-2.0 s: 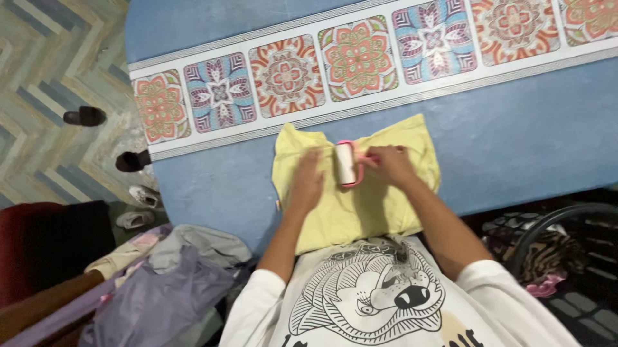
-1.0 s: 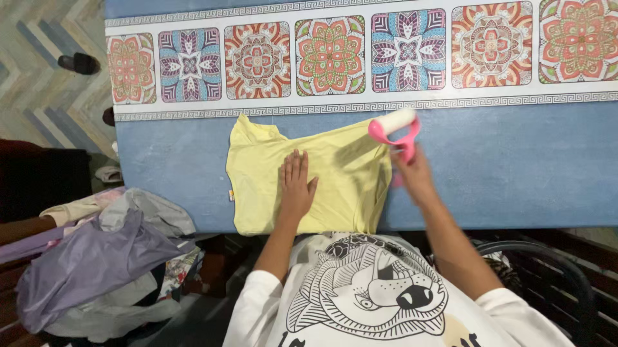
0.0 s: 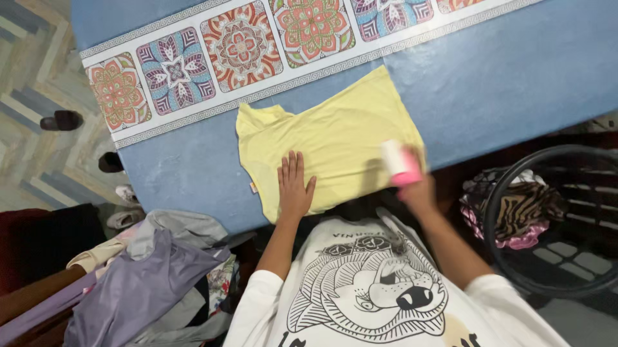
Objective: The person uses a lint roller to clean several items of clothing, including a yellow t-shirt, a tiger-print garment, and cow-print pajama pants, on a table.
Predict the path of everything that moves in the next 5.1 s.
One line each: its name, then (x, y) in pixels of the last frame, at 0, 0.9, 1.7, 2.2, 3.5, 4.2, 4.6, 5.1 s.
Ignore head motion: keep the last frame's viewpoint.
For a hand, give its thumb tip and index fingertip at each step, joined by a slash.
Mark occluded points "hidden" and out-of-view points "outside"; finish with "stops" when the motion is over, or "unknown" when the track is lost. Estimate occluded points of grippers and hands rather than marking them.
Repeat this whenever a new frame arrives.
pink lint roller: (401, 166) (298, 172) (316, 155) (380, 122) (344, 130) (243, 159) (287, 140) (333, 128)
yellow t-shirt: (328, 149) (328, 149) (328, 149) (328, 149) (310, 132) (284, 99) stops
left hand: (315, 176)/(298, 153) (262, 204)/(247, 183) (296, 165)/(280, 147) (336, 147)/(322, 126) (283, 161)/(263, 143) (246, 183)/(220, 147) (261, 154)/(241, 127) (282, 137)/(266, 117)
right hand: (404, 169)/(404, 152) (302, 176)/(314, 173) (322, 149)/(333, 151) (387, 117)/(398, 117) (361, 131)/(352, 110) (247, 152)/(257, 151) (297, 137)/(307, 139) (351, 123)/(348, 116)

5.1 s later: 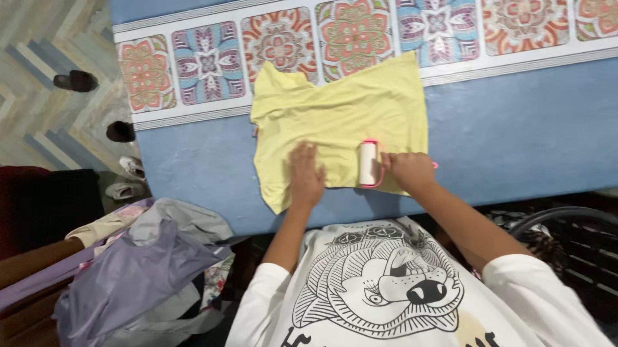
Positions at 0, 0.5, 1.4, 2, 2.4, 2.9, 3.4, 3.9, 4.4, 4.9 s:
pink lint roller: (374, 164) (410, 152) (382, 170) (384, 111) (219, 178) (167, 218) (383, 256) outside outside outside
yellow t-shirt: (340, 130) (340, 130) (340, 130) (330, 146) (39, 322) outside stops
tiger-print shorts: (546, 251) (546, 251) (546, 251) (546, 251) (546, 251) (546, 251) (546, 251) (546, 251) outside outside
left hand: (325, 165)/(313, 142) (328, 171)/(309, 147) (341, 171)/(318, 151) (300, 170)/(303, 169) outside/(25, 344) (104, 294)/(48, 303) (322, 277)/(329, 258) outside outside outside
right hand: (393, 163)/(391, 155) (424, 154)/(426, 147) (385, 166)/(398, 170) (371, 138)/(373, 133) (216, 204)/(217, 198) (169, 245)/(170, 237) (359, 266)/(361, 261) outside outside outside

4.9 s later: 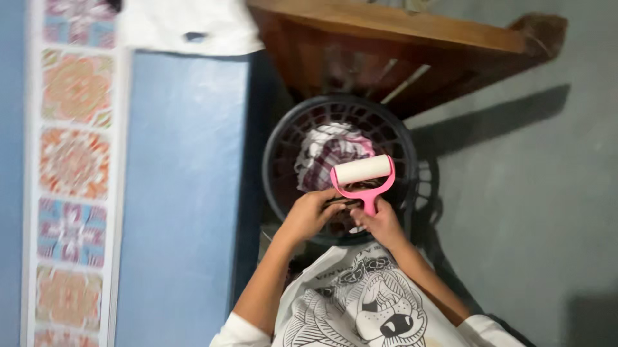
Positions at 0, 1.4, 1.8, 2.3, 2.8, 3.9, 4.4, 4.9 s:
pink lint roller: (365, 181) (116, 255) (67, 243) (39, 218) (1, 246) (27, 266) (52, 301) (83, 281)
tiger-print shorts: (346, 207) (60, 342) outside outside outside outside outside outside
left hand: (342, 209)/(342, 198) outside (113, 328)/(77, 322) (75, 338)/(65, 343) (48, 292)/(48, 290) outside outside outside
right hand: (352, 210)/(354, 203) (133, 273)/(131, 270) (71, 263)/(75, 255) (46, 237)/(52, 233) (26, 275)/(21, 264) (60, 280)/(53, 267) (77, 316)/(75, 306) (97, 283)/(101, 271)

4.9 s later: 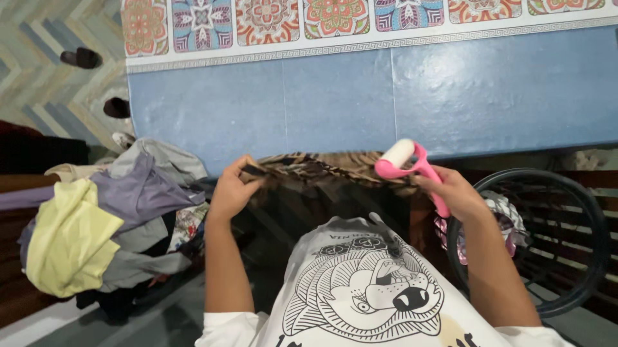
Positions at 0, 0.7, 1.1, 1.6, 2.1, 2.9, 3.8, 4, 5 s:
pink lint roller: (406, 164) (395, 137) (408, 142) (368, 165) (420, 182) (403, 155) (386, 192) (407, 192) (278, 164)
tiger-print shorts: (328, 169) (340, 160) (343, 172) (343, 172) (343, 172) (343, 172) (343, 172) (343, 172) (310, 167)
left hand: (267, 178)/(258, 176) (328, 163)/(329, 137) (322, 165)/(326, 137) (325, 173)/(322, 140) (358, 175)/(356, 153) (354, 167)/(343, 143) (309, 201)/(302, 178) (310, 202)/(303, 178) (263, 200)/(247, 195)
right hand: (417, 180)/(415, 172) (394, 153)/(400, 144) (398, 156)/(412, 152) (380, 167)/(383, 169) (439, 186)/(439, 187) (419, 160)/(416, 157) (393, 196)/(402, 195) (404, 197)/(415, 193) (291, 169)/(289, 173)

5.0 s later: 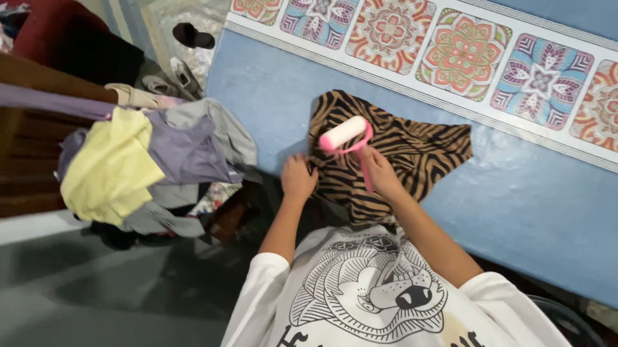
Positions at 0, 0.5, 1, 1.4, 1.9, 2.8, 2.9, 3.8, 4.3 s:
pink lint roller: (350, 141) (390, 147) (367, 140) (354, 127) (364, 132) (412, 132) (354, 134) (316, 125) (328, 108)
tiger-print shorts: (381, 156) (395, 165) (383, 153) (387, 149) (400, 149) (380, 135) (389, 131) (375, 135) (375, 135)
left hand: (316, 169)/(303, 159) (297, 148)/(300, 137) (318, 115)/(339, 90) (297, 153)/(302, 136) (346, 145)/(345, 115) (294, 133)/(300, 112) (293, 135)/(304, 124) (284, 135)/(299, 115) (302, 132)/(306, 106)
right hand: (362, 150)/(355, 153) (401, 160)/(394, 164) (370, 142)/(379, 150) (355, 131)/(362, 143) (372, 137)/(375, 138) (404, 144)/(401, 146) (357, 147)/(362, 147) (320, 126)/(328, 129) (330, 107)/(339, 115)

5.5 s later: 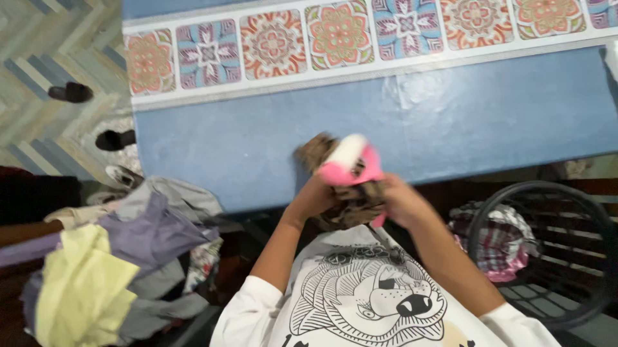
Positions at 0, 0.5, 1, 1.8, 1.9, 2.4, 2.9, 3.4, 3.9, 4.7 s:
pink lint roller: (351, 166) (461, 144) (455, 76) (283, 140) (283, 143) (303, 170) (346, 192) (272, 190) (302, 196) (244, 178)
tiger-print shorts: (343, 188) (381, 191) (349, 145) (342, 161) stops
left hand: (344, 194)/(352, 175) (312, 214)/(309, 201) (287, 127)/(280, 99) (264, 167)/(262, 140) (262, 167)/(260, 142) (254, 169)/(249, 148) (252, 188)/(236, 163) (249, 204)/(240, 187) (253, 189)/(252, 185) (237, 196)/(222, 184)
right hand: (373, 193)/(363, 183) (467, 173)/(463, 171) (422, 96)/(430, 93) (292, 145)/(298, 152) (286, 148)/(293, 155) (308, 169)/(317, 180) (354, 200)/(352, 199) (285, 199)/(280, 195) (319, 204)/(307, 200) (247, 173)/(255, 171)

